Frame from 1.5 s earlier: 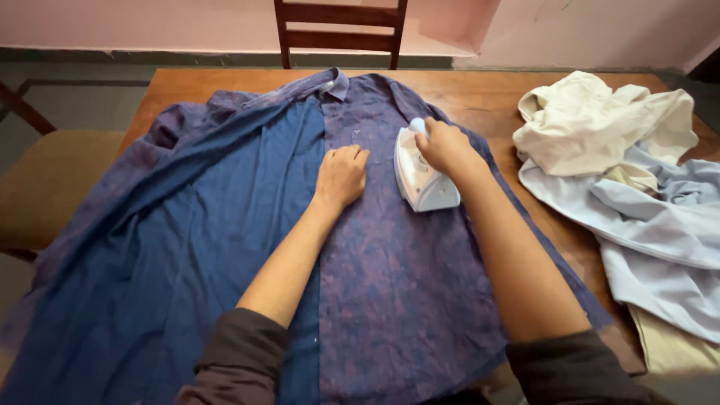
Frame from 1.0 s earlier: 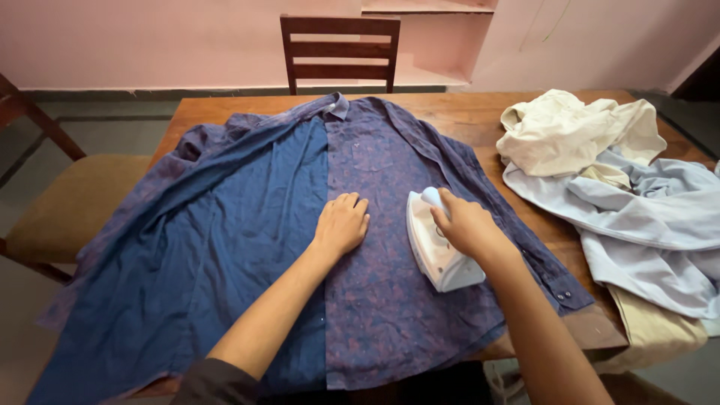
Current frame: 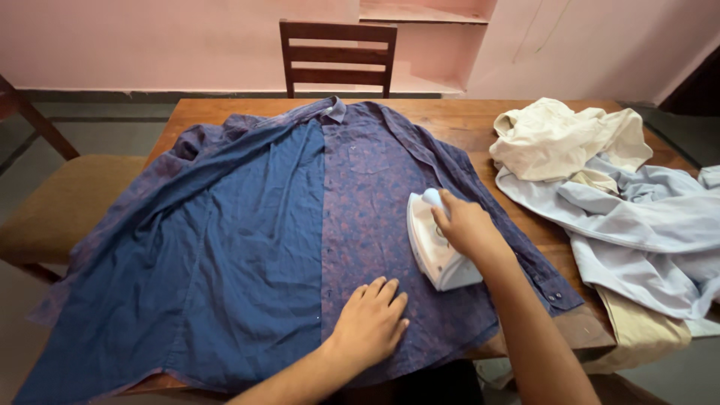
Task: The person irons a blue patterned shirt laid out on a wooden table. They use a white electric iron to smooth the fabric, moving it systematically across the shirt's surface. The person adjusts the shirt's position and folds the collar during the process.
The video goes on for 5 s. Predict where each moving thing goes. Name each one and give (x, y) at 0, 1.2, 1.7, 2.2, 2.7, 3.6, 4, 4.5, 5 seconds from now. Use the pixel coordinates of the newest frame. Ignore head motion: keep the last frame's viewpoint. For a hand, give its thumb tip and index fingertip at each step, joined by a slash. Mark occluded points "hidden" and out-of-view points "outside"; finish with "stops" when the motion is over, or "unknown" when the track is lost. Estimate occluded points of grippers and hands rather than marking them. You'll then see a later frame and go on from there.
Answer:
white and light blue electric iron: (441, 242) (398, 147) (402, 152) (414, 185) (436, 253) (462, 255) (452, 229) (461, 272) (440, 309)
left hand: (405, 323)/(400, 297) (361, 139)/(352, 130) (364, 151)/(359, 148) (383, 224)/(377, 217) (381, 302)/(377, 279) (417, 307)/(408, 280) (407, 267)/(397, 252) (385, 303)/(380, 276) (327, 300)/(329, 277)
right hand: (436, 210)/(442, 194) (393, 116)/(398, 109) (396, 122)/(401, 117) (407, 154)/(417, 152) (432, 220)/(440, 209) (461, 218)/(469, 202) (447, 198)/(454, 183) (451, 252)/(447, 220) (452, 306)/(417, 278)

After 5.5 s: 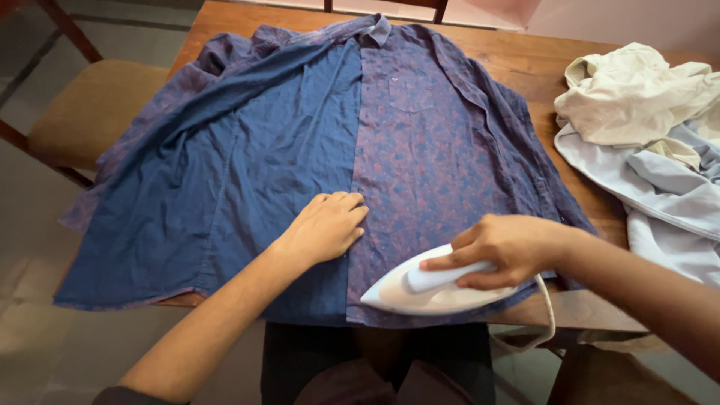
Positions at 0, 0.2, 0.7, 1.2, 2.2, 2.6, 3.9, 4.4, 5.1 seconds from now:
white and light blue electric iron: (441, 283) (436, 290) (446, 241) (413, 162) (394, 81) (415, 102) (591, 77) (578, 91) (535, 100)
left hand: (360, 232)/(362, 216) (361, 234)/(363, 213) (349, 227)/(360, 204) (370, 226)/(363, 222) (385, 181)/(383, 157) (386, 181)/(385, 156) (378, 184)/(380, 161) (369, 178)/(370, 154) (143, 167)/(119, 160)
right hand: (464, 286)/(421, 270) (450, 293)/(406, 277) (449, 230)/(448, 190) (407, 127)/(413, 111) (389, 48)/(396, 44) (408, 73)/(414, 67) (566, 113)/(607, 86) (544, 132)/(579, 115) (504, 87)/(518, 58)

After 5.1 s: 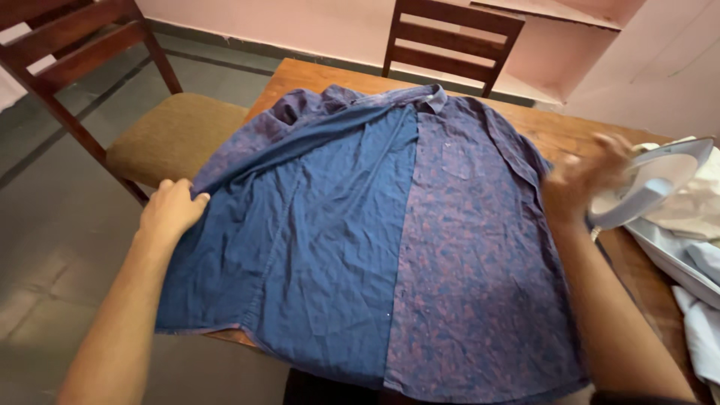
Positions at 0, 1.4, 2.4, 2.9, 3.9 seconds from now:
blue and purple patterned shirt: (394, 225) (401, 210) (404, 208) (419, 208) (433, 211)
left hand: (208, 197)/(188, 187) (343, 295)/(343, 281) (334, 313)/(336, 301) (434, 268)/(435, 271) (364, 244)/(351, 243)
right hand: (572, 167)/(592, 143) (427, 76)/(420, 77) (425, 77)/(431, 71) (440, 84)/(435, 71) (442, 104)/(440, 84)

